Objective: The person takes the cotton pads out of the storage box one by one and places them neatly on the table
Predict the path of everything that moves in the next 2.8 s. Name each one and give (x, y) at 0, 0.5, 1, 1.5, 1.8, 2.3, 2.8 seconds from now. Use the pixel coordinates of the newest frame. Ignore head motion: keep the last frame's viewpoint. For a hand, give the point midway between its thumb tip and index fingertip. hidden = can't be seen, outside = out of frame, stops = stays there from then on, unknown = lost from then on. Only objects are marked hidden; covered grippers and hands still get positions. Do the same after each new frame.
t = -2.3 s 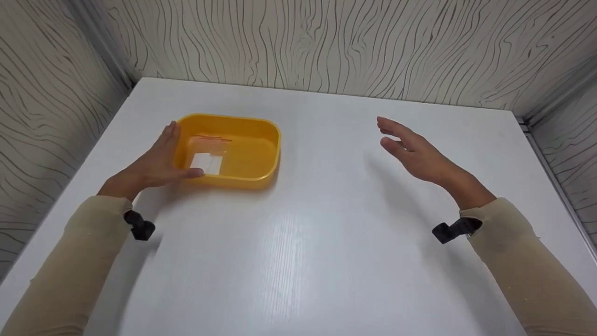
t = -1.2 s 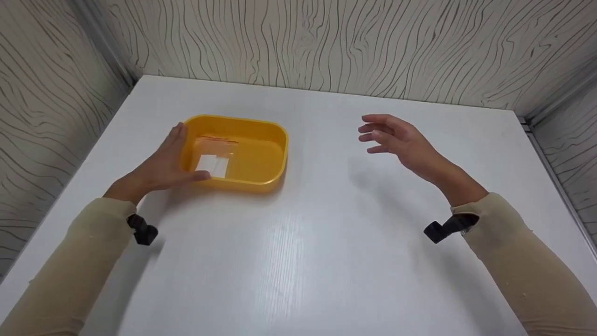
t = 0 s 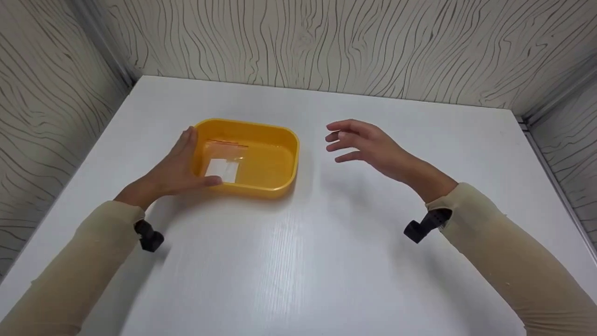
right hand: (339, 142) (331, 136) (320, 135) (296, 128) (287, 122) (274, 121) (266, 118)

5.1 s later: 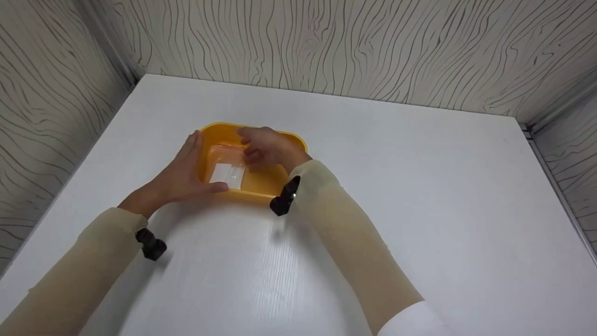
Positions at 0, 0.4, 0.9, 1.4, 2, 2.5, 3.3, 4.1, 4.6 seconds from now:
right hand: (249, 146) (245, 148) (244, 149) (237, 151) (233, 155) (229, 161) (232, 162) (235, 157) (237, 154)

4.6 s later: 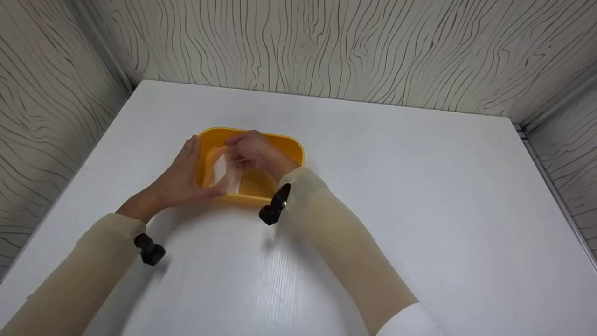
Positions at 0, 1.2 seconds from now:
right hand: (235, 157) (241, 147)

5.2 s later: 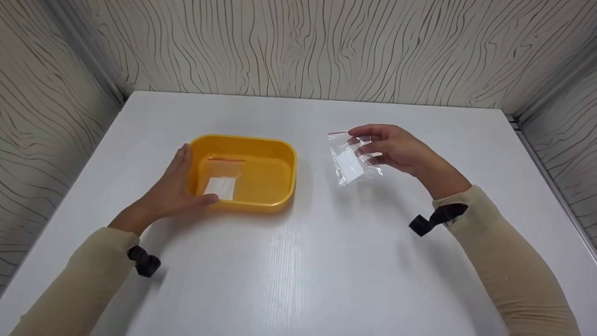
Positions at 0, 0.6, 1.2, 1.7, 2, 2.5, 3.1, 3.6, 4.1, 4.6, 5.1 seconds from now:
cotton pad in clear zip bag: (353, 160) (379, 161) (403, 164) (420, 167) (429, 168) (440, 168) (453, 172) (463, 177) (474, 183) stops
right hand: (361, 153) (386, 155) (411, 156) (431, 158) (438, 161) (450, 165) (464, 168) (476, 173) (483, 178) (482, 177) (489, 182)

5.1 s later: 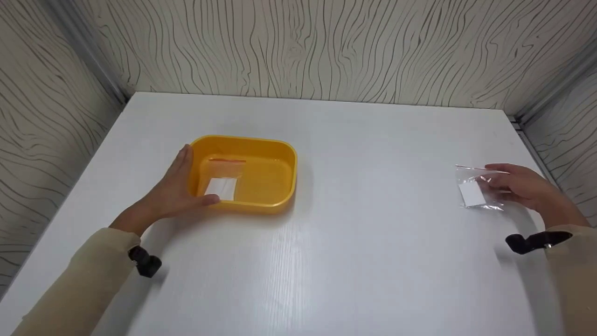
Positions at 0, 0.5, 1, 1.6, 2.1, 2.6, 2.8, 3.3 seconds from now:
right hand: (490, 183) (491, 182) (497, 183) (501, 182) (505, 180) (510, 175) (511, 172) (506, 168)

